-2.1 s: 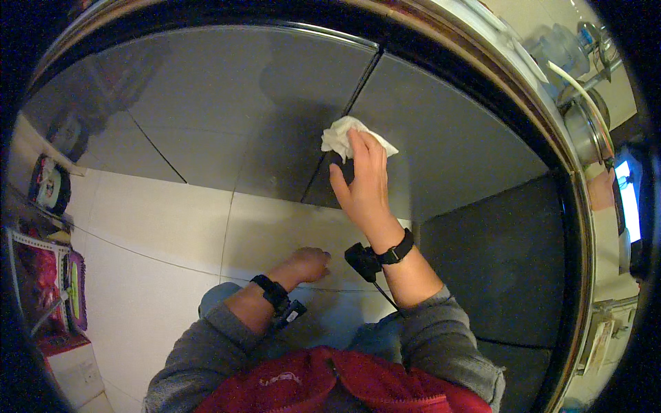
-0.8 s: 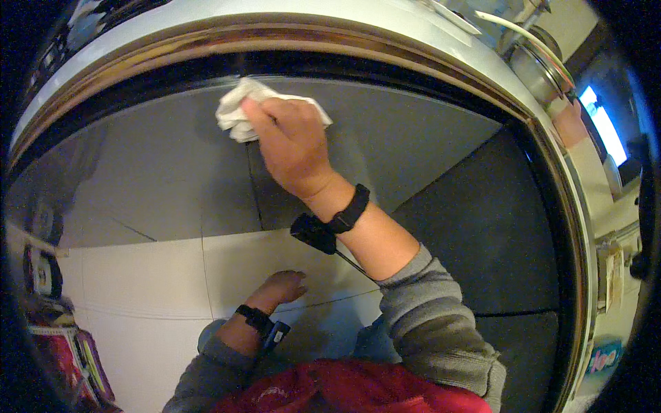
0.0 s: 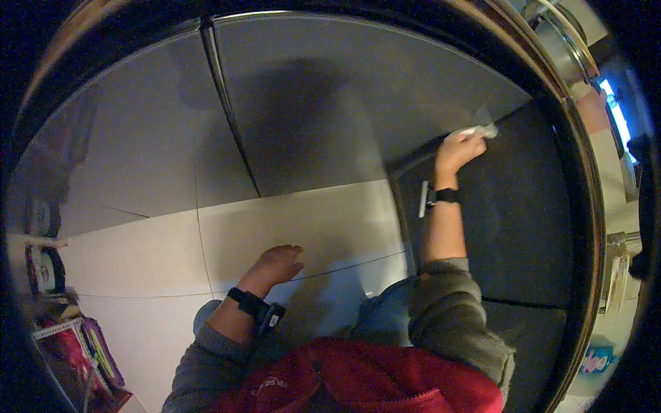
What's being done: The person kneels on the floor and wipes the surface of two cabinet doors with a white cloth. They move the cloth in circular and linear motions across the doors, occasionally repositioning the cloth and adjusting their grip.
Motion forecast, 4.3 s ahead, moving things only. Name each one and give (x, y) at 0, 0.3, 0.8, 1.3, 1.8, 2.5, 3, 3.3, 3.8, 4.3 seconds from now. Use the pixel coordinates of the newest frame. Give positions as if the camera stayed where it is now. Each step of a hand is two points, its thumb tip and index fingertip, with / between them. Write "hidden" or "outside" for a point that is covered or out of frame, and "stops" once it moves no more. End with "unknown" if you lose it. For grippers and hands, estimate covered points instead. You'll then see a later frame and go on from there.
white cloth: (473, 132) (393, 172) (296, 185) (306, 188) (375, 176) (436, 150) (494, 111) (352, 178) (393, 127) (390, 153)
left hand: (301, 264)/(300, 252) (291, 272)/(289, 257) (282, 280)/(279, 263) (290, 281)/(287, 265) (278, 285)/(274, 268) (294, 272)/(290, 256) (299, 269)/(297, 254) (295, 273)/(293, 258) (301, 273)/(300, 258) (293, 276)/(290, 263)
right hand: (466, 132)/(475, 128) (390, 164)/(394, 159) (295, 197)/(295, 193) (302, 195)/(298, 189) (355, 181)/(359, 175) (425, 145)/(429, 142) (476, 113)/(485, 109) (339, 183)/(345, 176) (377, 143)/(400, 127) (376, 153)/(397, 148)

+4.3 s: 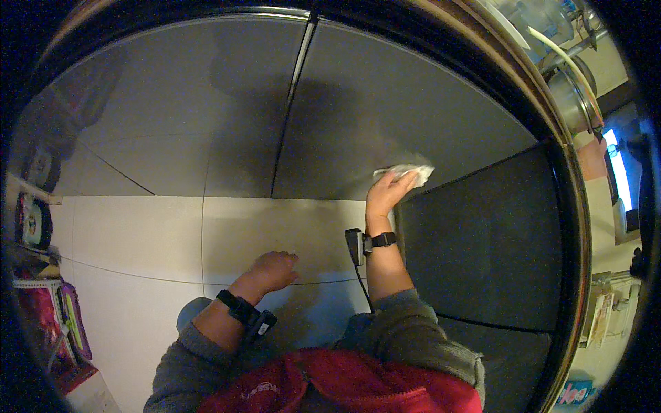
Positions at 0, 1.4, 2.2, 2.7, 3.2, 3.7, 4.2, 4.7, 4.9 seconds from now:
white cloth: (406, 173) (303, 184) (309, 213) (293, 198) hidden (161, 30) (48, 86) (265, 22) (266, 25)
left hand: (295, 276)/(293, 264) (281, 217)/(273, 198) (307, 220)/(309, 207) (289, 202)/(290, 193) (45, 131)/(39, 115) (185, 46)/(193, 32) (58, 84)/(58, 79) (286, 50)/(306, 28) (268, 52)/(286, 31)
right hand: (393, 172)/(412, 170) (329, 192)/(319, 177) (316, 231)/(309, 222) (348, 218)/(345, 204) (549, 77)/(546, 49) (543, 88)/(531, 63) (545, 86)/(532, 64) (543, 78)/(527, 58) (543, 78)/(530, 59)

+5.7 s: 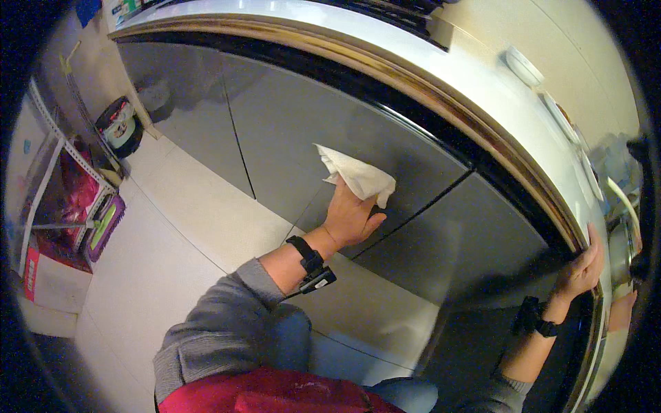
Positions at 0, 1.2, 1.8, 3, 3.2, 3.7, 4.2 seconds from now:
white cloth: (356, 173) (246, 158) (274, 206) (284, 220) (284, 166) (325, 201) (360, 222)
left hand: (376, 212)/(378, 186) (264, 162)/(250, 152) (286, 201)/(282, 202) (289, 210)/(298, 208) (318, 188)/(299, 168) (342, 226)/(340, 202) (354, 241)/(357, 231)
right hand: (596, 248)/(593, 226) (604, 251)/(608, 234) (596, 248)/(600, 229) (600, 252)/(602, 232) (593, 251)/(594, 229) (596, 250)/(596, 227) (593, 246)/(590, 226)

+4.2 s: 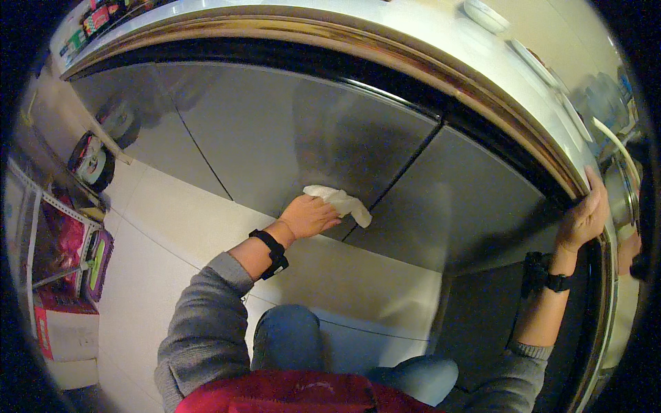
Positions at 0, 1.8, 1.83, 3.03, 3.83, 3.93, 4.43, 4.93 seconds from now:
white cloth: (338, 202) (375, 134) (373, 139) (360, 167) (319, 182) (303, 124) (279, 180) (225, 181)
left hand: (335, 224)/(337, 213) (388, 187)/(393, 138) (389, 188)/(395, 138) (369, 206)/(371, 172) (341, 205)/(330, 193) (341, 165)/(325, 146) (311, 202)/(300, 191) (254, 178)/(237, 173)
right hand: (596, 190)/(589, 169) (596, 185)/(588, 166) (596, 185)/(589, 166) (595, 182)/(588, 165) (600, 189)/(595, 164) (600, 190)/(594, 164) (603, 189)/(600, 168) (602, 197)/(605, 170)

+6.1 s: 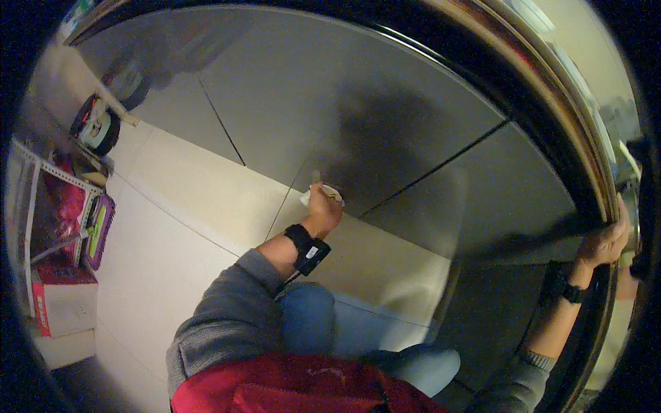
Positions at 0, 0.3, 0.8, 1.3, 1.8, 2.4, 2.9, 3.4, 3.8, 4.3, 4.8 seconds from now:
white cloth: (321, 195) (309, 197) (354, 209) (362, 195) (349, 210) (341, 204) (345, 207) (351, 204) (319, 193) (237, 156) (293, 185)
left hand: (321, 184)/(326, 189) (314, 196)/(312, 196) (348, 202)/(343, 205) (346, 192)/(344, 190) (335, 205)/(335, 204) (334, 200)/(330, 202) (335, 202)/(331, 202) (336, 200)/(334, 200) (312, 197)/(314, 197) (276, 164)/(250, 149) (312, 200)/(309, 182)
right hand: (622, 225)/(622, 197) (625, 222)/(622, 196) (626, 212)/(623, 184) (628, 220)/(626, 191) (628, 211)/(623, 183) (619, 203)/(614, 179) (616, 210)/(612, 184) (623, 202)/(618, 178) (615, 199)/(610, 174) (609, 275)/(611, 244) (597, 299)/(605, 272)

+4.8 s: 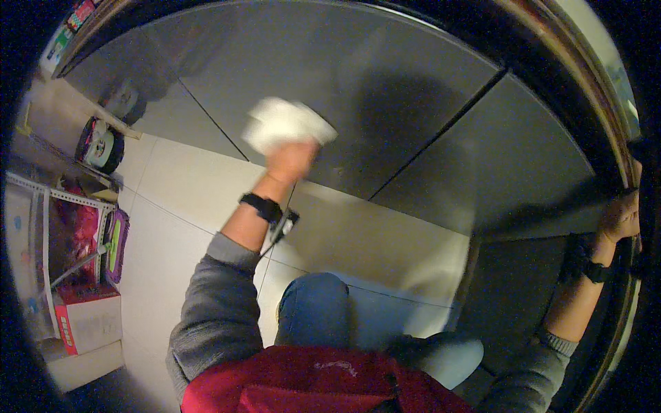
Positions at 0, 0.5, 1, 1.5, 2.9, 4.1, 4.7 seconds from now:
white cloth: (286, 125) (352, 159) (394, 137) (400, 120) (266, 157) (309, 142) outside
left hand: (308, 136)/(303, 120) (334, 158)/(332, 138) (378, 151)/(380, 124) (383, 137)/(377, 108) (275, 145)/(281, 145) (320, 127)/(321, 127) (323, 47)/(275, 15)

